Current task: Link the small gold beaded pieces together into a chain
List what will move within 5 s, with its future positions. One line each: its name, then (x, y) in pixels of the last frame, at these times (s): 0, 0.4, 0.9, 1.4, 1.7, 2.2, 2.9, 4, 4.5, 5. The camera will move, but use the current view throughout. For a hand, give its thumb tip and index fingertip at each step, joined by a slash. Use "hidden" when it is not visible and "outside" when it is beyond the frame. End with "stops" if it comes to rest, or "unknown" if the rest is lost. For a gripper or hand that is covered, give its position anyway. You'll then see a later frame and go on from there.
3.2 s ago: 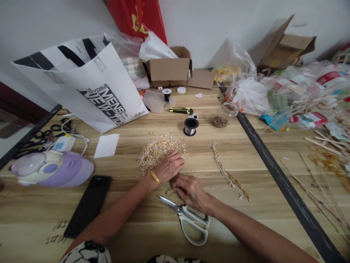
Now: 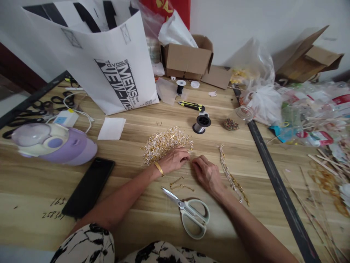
small gold beaded link piece: (189, 160) (189, 160) (189, 160) (189, 160) (189, 160) (188, 159) (189, 159) (198, 158) stops
left hand: (188, 160)/(189, 162) (188, 160)/(189, 162) (188, 160)/(189, 162) (188, 160)/(189, 162) (189, 160)/(189, 162) (188, 160)/(189, 162) (185, 160)/(189, 161) (191, 165)/(189, 166) stops

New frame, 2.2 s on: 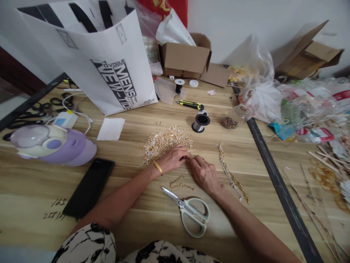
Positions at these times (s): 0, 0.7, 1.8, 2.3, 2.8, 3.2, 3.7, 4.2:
small gold beaded link piece: (188, 158) (188, 158) (197, 157) stops
left hand: (187, 159)/(189, 161) (184, 159)/(188, 160) (190, 164)/(188, 165) (190, 164)/(188, 166) (191, 165)/(190, 167) (184, 149)/(185, 150) (180, 158)/(178, 160) (181, 157)/(177, 161)
right hand: (193, 164)/(189, 163) (192, 162)/(190, 163) (197, 160)/(197, 162) stops

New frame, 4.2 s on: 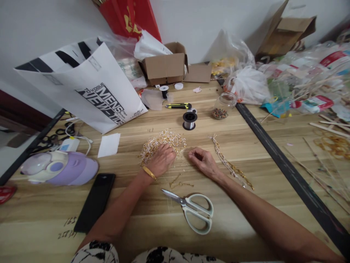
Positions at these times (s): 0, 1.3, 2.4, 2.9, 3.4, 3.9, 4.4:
left hand: (175, 157)/(173, 161) (175, 155)/(173, 157) (181, 159)/(182, 160) (183, 156)/(183, 157) (183, 158)/(184, 157) (181, 162)/(183, 165) (181, 162)/(181, 165)

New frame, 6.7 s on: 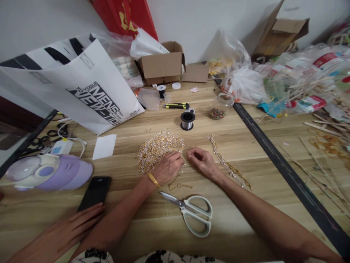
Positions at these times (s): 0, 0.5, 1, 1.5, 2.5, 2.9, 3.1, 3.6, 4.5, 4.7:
small gold beaded link piece: (188, 153) (189, 153) (187, 153) (179, 154) (170, 159) stops
left hand: (182, 164)/(181, 167) (182, 160)/(183, 162) (181, 153)/(180, 154) (178, 155)/(177, 155) (169, 160)/(169, 161) (170, 161)/(170, 162) (170, 161)/(170, 162) (170, 161)/(170, 162) (165, 156)/(166, 157) (161, 151)/(161, 153)
right hand: (189, 156)/(189, 159) (189, 156)/(189, 158) (188, 156)/(186, 155) (180, 157)/(179, 153) (172, 161)/(169, 161) (173, 162)/(170, 163) (173, 162)/(170, 163) (173, 163)/(171, 163) (175, 159)/(173, 161) (175, 159)/(175, 161)

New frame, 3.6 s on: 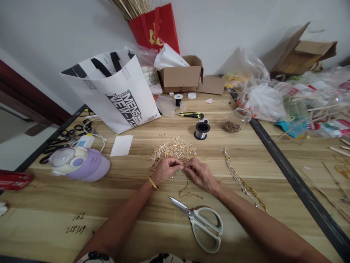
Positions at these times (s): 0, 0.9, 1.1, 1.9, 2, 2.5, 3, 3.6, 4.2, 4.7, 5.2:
left hand: (184, 167)/(183, 169) (179, 162)/(180, 164) (176, 157)/(175, 159) (169, 151)/(169, 151) (169, 151)/(170, 149) (184, 165)/(185, 168) (186, 166)/(187, 170) stops

